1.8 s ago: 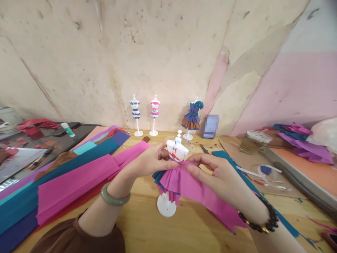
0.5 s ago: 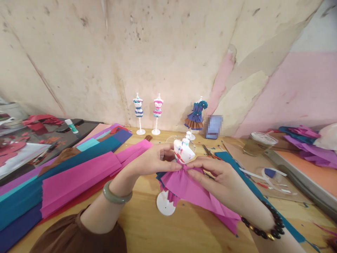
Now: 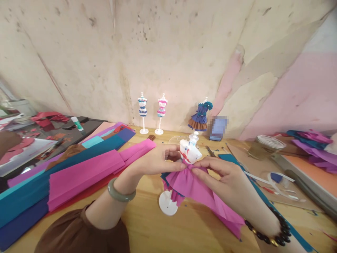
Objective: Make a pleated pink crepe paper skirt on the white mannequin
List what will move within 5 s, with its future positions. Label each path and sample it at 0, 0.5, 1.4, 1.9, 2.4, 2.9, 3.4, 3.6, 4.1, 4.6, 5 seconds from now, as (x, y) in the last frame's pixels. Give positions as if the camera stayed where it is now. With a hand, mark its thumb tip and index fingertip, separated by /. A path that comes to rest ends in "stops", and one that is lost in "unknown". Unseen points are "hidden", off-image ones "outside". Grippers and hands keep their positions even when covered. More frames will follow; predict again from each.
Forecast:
white mini mannequin with tiered paper skirt: (189, 155) (190, 155) (194, 156) (197, 157) (196, 156) (186, 144) (181, 140) (184, 144) (188, 151) stops
pink crepe paper strip: (200, 190) (202, 192) (206, 195) (208, 195) (208, 196) (200, 171) (197, 159) (197, 173) (202, 191) (201, 190) (203, 193)
left hand: (189, 168)/(191, 162) (189, 166)/(190, 162) (193, 169)/(193, 163) (193, 169)/(196, 167) (196, 166)/(196, 164) (188, 153)/(187, 151) (183, 149)/(184, 147) (185, 154)/(186, 153) (188, 161)/(191, 162) (190, 166)/(190, 163) (190, 166)/(192, 163)
right hand: (193, 170)/(190, 174) (194, 171)/(191, 174) (193, 170)/(198, 178) (194, 168)/(202, 179) (195, 168)/(200, 177) (195, 178)/(194, 161) (193, 178)/(184, 182) (208, 175)/(197, 175) (194, 169)/(195, 177) (192, 169)/(188, 172) (194, 171)/(189, 174)

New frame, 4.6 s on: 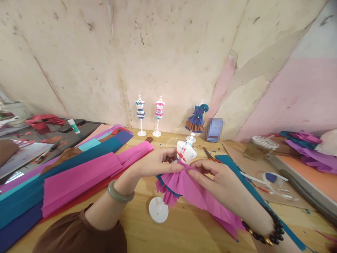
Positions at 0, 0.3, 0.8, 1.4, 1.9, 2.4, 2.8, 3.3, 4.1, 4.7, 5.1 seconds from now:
white mini mannequin with tiered paper skirt: (185, 155) (186, 154) (187, 156) (187, 156) (188, 157) (190, 158) (190, 158) (181, 148) (183, 154) (187, 156) (184, 154)
pink crepe paper strip: (198, 192) (199, 194) (197, 193) (200, 195) (201, 196) (203, 198) (203, 197) (186, 166) (198, 190) (195, 193) (195, 192)
left hand: (187, 168)/(187, 165) (186, 168)/(188, 165) (188, 169)/(186, 167) (188, 170)/(188, 168) (187, 169)/(188, 166) (192, 173)/(194, 166) (190, 172)/(191, 166) (185, 157)/(184, 154) (187, 164)/(187, 150) (190, 168)/(196, 157) (185, 165)/(185, 159)
right hand: (189, 170)/(186, 174) (191, 172)/(186, 176) (190, 171)/(188, 174) (190, 172)/(187, 176) (188, 171)/(189, 177) (190, 170)/(194, 178) (190, 171)/(192, 180) (187, 182)/(179, 181) (191, 163)/(189, 161) (190, 169)/(191, 167) (187, 171)/(188, 176)

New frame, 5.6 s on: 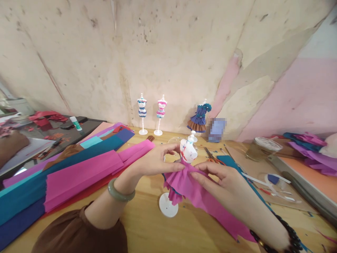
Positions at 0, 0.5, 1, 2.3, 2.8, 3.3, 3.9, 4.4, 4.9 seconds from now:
white mini mannequin with tiered paper skirt: (187, 153) (189, 156) (189, 156) (191, 156) (182, 146) (181, 147) (185, 153) (189, 156) (189, 155)
pink crepe paper strip: (198, 191) (194, 190) (198, 194) (194, 190) (195, 175) (183, 166) (196, 189) (196, 189) (199, 191)
left hand: (189, 167)/(190, 159) (189, 169)/(191, 159) (189, 169)/(191, 156) (195, 171)/(194, 157) (186, 156)/(184, 149) (183, 155)/(183, 153) (187, 163)/(186, 159) (188, 165)/(190, 162) (187, 167)/(187, 161)
right hand: (193, 173)/(190, 179) (196, 178)/(187, 180) (197, 177)/(189, 176) (195, 170)/(193, 176) (187, 184)/(184, 171) (186, 190)/(177, 183) (191, 167)/(189, 172) (191, 168)/(192, 175) (192, 170)/(193, 176)

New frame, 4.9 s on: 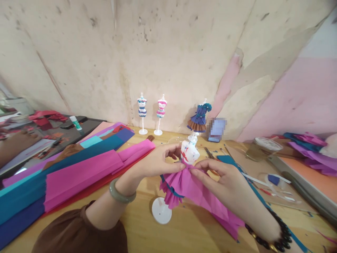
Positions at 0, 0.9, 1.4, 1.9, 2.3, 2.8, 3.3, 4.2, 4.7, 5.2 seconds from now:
white mini mannequin with tiered paper skirt: (189, 155) (189, 154) (190, 155) (191, 155) (190, 155) (182, 146) (182, 146) (188, 157) (190, 159) (189, 156)
pink crepe paper strip: (199, 191) (199, 192) (200, 193) (200, 194) (200, 195) (194, 179) (183, 167) (192, 189) (190, 192) (193, 188)
left hand: (187, 167)/(187, 161) (186, 166)/(190, 156) (186, 168)/(191, 158) (190, 167)/(192, 157) (193, 166)/(191, 153) (185, 155)/(186, 149) (184, 155)/(185, 152) (189, 168)/(191, 162) (189, 170)/(193, 158) (191, 169)/(189, 141)
right hand: (192, 170)/(193, 176) (194, 174)/(186, 177) (193, 170)/(191, 174) (194, 168)/(192, 174) (193, 169)/(194, 174) (186, 183)/(185, 170) (185, 186)/(178, 192) (190, 169)/(192, 172) (187, 170)/(188, 171) (191, 168)/(193, 171)

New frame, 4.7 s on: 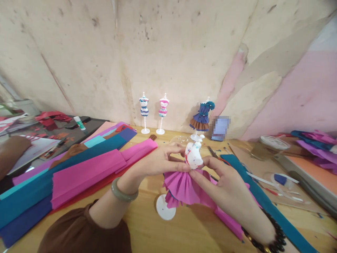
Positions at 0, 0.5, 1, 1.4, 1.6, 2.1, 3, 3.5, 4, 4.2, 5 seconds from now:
pink crepe paper strip: (194, 191) (197, 187) (199, 187) (203, 191) (204, 192) (207, 194) (207, 195) (206, 192) stops
left hand: (192, 169)/(197, 157) (194, 168)/(192, 140) (194, 173)/(194, 138) (192, 169)/(192, 140) (194, 171)/(193, 141) (195, 171)/(194, 143) (196, 172)/(194, 143) (195, 171)/(194, 143) (197, 169)/(191, 142) (192, 167)/(188, 141) (192, 171)/(190, 140)
right hand: (191, 169)/(191, 170) (195, 168)/(196, 170) (195, 169)/(197, 171) (196, 169)/(196, 170) (197, 169)/(199, 172) (201, 174)/(201, 182) (200, 172)/(199, 180) (200, 169)/(203, 178) (200, 170)/(201, 177) (200, 171)/(199, 176) (203, 175)/(199, 182)

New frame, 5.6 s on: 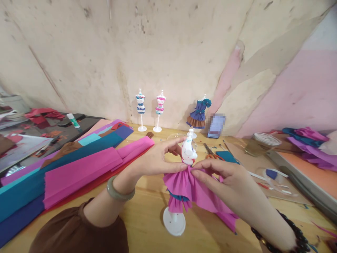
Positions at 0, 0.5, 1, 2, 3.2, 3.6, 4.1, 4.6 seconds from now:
white mini mannequin with tiered paper skirt: (189, 154) (190, 155) (190, 155) (189, 152) (190, 155) (191, 155) (182, 144) (176, 140)
pink crepe paper strip: (200, 190) (200, 191) (201, 192) (203, 191) (200, 189) (201, 187) (198, 169) (186, 162)
left hand: (187, 167)/(190, 139) (189, 167)/(191, 140) (193, 168)/(193, 146) (189, 165)/(189, 138) (189, 168)/(190, 139) (193, 171)/(194, 144) (187, 153)/(187, 145) (181, 146)/(179, 141)
right hand: (194, 171)/(192, 177) (193, 168)/(195, 178) (194, 166)/(194, 174) (197, 169)/(196, 178) (194, 167)/(195, 174) (195, 167)/(195, 174) (195, 174)/(194, 156) (195, 178)/(182, 178)

